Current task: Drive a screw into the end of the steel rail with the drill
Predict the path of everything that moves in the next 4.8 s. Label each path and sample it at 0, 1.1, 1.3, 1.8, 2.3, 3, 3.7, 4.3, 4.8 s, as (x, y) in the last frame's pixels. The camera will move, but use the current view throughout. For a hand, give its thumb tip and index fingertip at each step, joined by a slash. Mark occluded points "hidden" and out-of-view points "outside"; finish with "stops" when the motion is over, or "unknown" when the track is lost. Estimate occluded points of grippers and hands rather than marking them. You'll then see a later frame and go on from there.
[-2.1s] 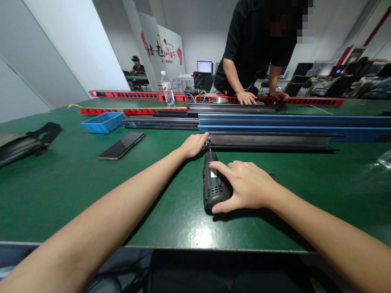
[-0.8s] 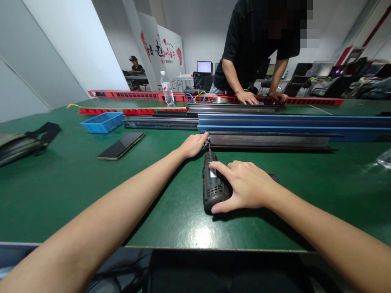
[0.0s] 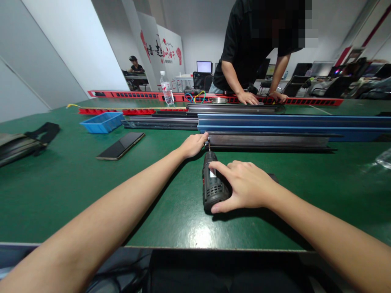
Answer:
black and red cordless drill: (216, 185) (215, 185) (216, 185) (216, 185) (216, 185) (214, 184) hidden hidden (215, 175)
left hand: (208, 132)/(203, 148) (208, 133)/(202, 148) (208, 132)/(203, 148) (208, 133)/(202, 148) (208, 133)/(203, 148) (209, 135)/(205, 145) (212, 143)/(205, 145) (207, 143)/(205, 143) (206, 142)/(204, 143)

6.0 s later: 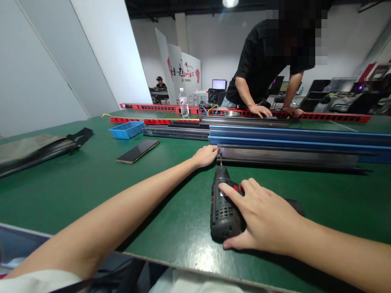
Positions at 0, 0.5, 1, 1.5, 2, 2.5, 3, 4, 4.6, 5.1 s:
right hand: (225, 245)/(220, 186) (244, 215)/(249, 205) (244, 219)/(249, 209) (246, 217)/(250, 208) stops

